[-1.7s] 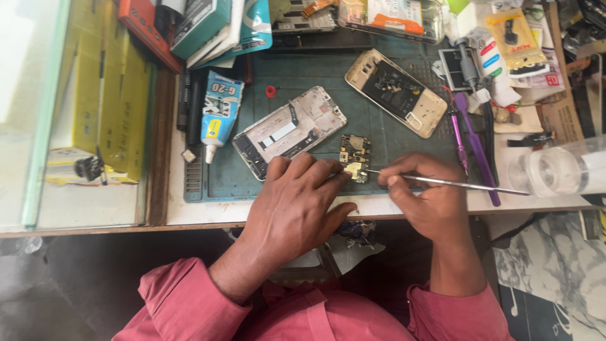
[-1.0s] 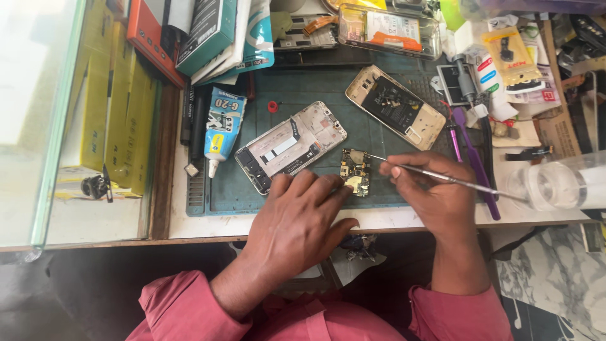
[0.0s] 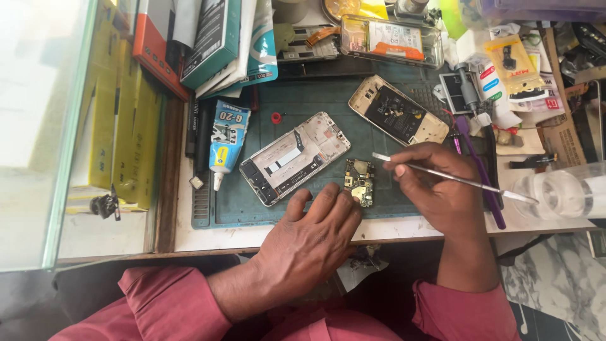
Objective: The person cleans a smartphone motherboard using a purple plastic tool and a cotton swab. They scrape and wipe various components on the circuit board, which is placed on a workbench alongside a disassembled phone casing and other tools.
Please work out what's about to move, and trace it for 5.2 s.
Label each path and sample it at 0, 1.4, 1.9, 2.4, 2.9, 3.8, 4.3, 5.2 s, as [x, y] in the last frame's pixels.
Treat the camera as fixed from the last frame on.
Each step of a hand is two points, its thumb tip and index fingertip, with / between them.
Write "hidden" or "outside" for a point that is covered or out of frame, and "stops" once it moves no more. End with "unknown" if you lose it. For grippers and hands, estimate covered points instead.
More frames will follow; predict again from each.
thin metal scraping tool: [454, 178] [432, 191] [434, 180] [430, 183] [438, 179] [423, 183] [438, 182] [445, 177]
left hand: [350, 250]/[352, 206] [341, 251]/[349, 201] [335, 254]/[346, 201] [333, 259]/[345, 202] [333, 258]/[344, 203] [329, 262]/[344, 202] [346, 274]/[350, 206] [348, 270]/[347, 209]
right hand: [398, 169]/[397, 158] [382, 178]/[379, 170] [380, 183]/[377, 180] [375, 184]/[371, 181] [384, 179]/[381, 177] [377, 183]/[372, 175] [383, 188]/[380, 185] [394, 177]/[389, 175]

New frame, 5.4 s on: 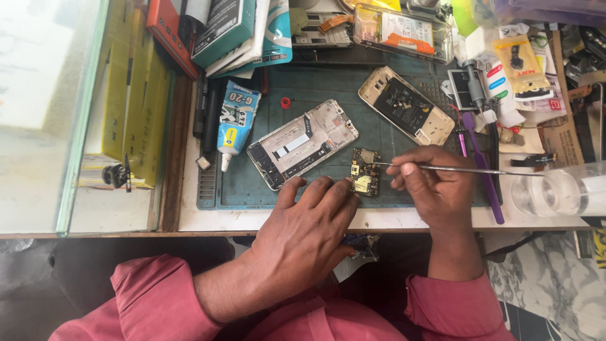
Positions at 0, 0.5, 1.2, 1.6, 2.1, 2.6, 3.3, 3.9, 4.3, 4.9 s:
thin metal scraping tool: [456, 170] [454, 157] [447, 143] [445, 142] [448, 145] [437, 128] stops
left hand: [349, 255]/[352, 197] [350, 298]/[382, 254] [345, 264]/[378, 212] [345, 262]/[377, 212] [349, 260]/[376, 204] [349, 260]/[375, 206] [347, 261]/[374, 205] [347, 267]/[373, 205] stops
right hand: [406, 164]/[401, 161] [407, 159]/[400, 153] [394, 156]/[389, 157] [392, 155]/[389, 154] [395, 151]/[390, 149] [394, 142]/[389, 146] stops

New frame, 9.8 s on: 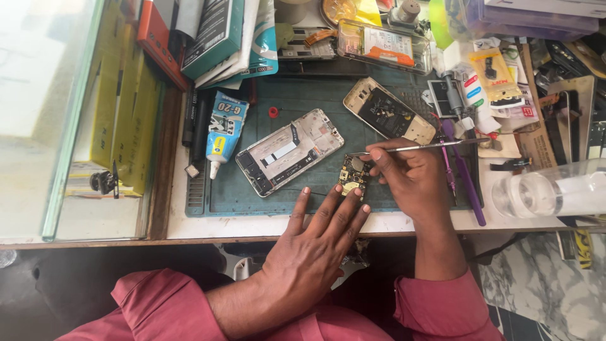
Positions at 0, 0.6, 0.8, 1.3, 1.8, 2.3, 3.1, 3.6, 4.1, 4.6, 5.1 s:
thin metal scraping tool: [425, 146] [425, 147] [430, 149] [429, 153] [426, 153] [471, 169] [405, 164] stops
purple plastic brush: [464, 171] [464, 171] [464, 171] [464, 171] [464, 171] [464, 171] [467, 176] [408, 183] [398, 179] [407, 176] [415, 175]
left hand: [340, 274]/[363, 206] [340, 273]/[364, 207] [340, 274]/[364, 207] [339, 273]/[364, 207] [341, 274]/[366, 207] [341, 277]/[364, 207] [339, 277]/[365, 207] [342, 272]/[363, 205] [339, 261]/[364, 203] stops
right hand: [376, 152]/[371, 150] [378, 152]/[374, 149] [379, 150]/[374, 146] [379, 154]/[375, 148] [377, 154]/[374, 148] [419, 160]/[414, 165] [457, 164]/[469, 155] [410, 186]/[402, 159] [396, 182]/[382, 163] [397, 176]/[387, 159] [403, 174]/[394, 158]

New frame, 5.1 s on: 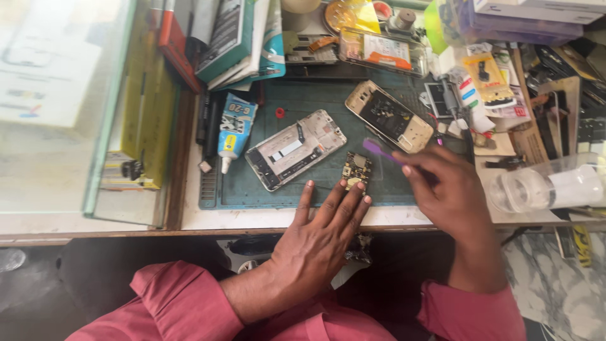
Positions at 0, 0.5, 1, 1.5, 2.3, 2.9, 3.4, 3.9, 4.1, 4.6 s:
purple plastic brush: [413, 169] [413, 169] [472, 157] [467, 157] stops
left hand: [343, 256]/[364, 197] [345, 258]/[364, 197] [344, 257]/[364, 197] [347, 264]/[364, 198] [344, 257]/[366, 199] [350, 267]/[365, 196] [359, 260]/[373, 191] [346, 227]/[346, 165] [361, 259]/[368, 217] [299, 183]/[292, 122]
right hand: [401, 169]/[392, 154] [403, 169]/[396, 153] [474, 161]/[477, 138] [456, 161]/[455, 140] [367, 175]/[366, 155] [409, 169]/[412, 151] [431, 177]/[432, 168] [423, 187]/[426, 179] [424, 186]/[427, 181] [392, 174]/[400, 168]

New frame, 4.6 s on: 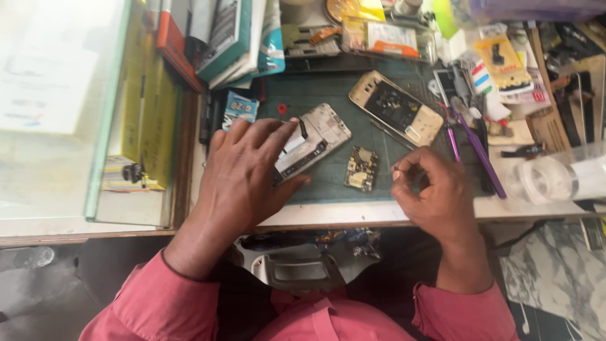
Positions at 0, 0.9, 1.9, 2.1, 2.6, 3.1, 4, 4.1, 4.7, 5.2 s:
smartphone motherboard: [361, 169] [361, 169] [350, 179] [349, 180] [352, 178] [348, 179] [345, 180] stops
left hand: [301, 183]/[292, 121] [276, 183]/[275, 118] [338, 204]/[348, 157] [341, 206]/[344, 158] [341, 205]/[350, 151] [338, 205]/[343, 154] stops
right hand: [397, 173]/[405, 168] [373, 176]/[381, 172] [391, 169]/[396, 161] [390, 170]/[395, 162] [391, 168]/[391, 159] [381, 173]/[379, 162] [378, 165]/[377, 159] stops

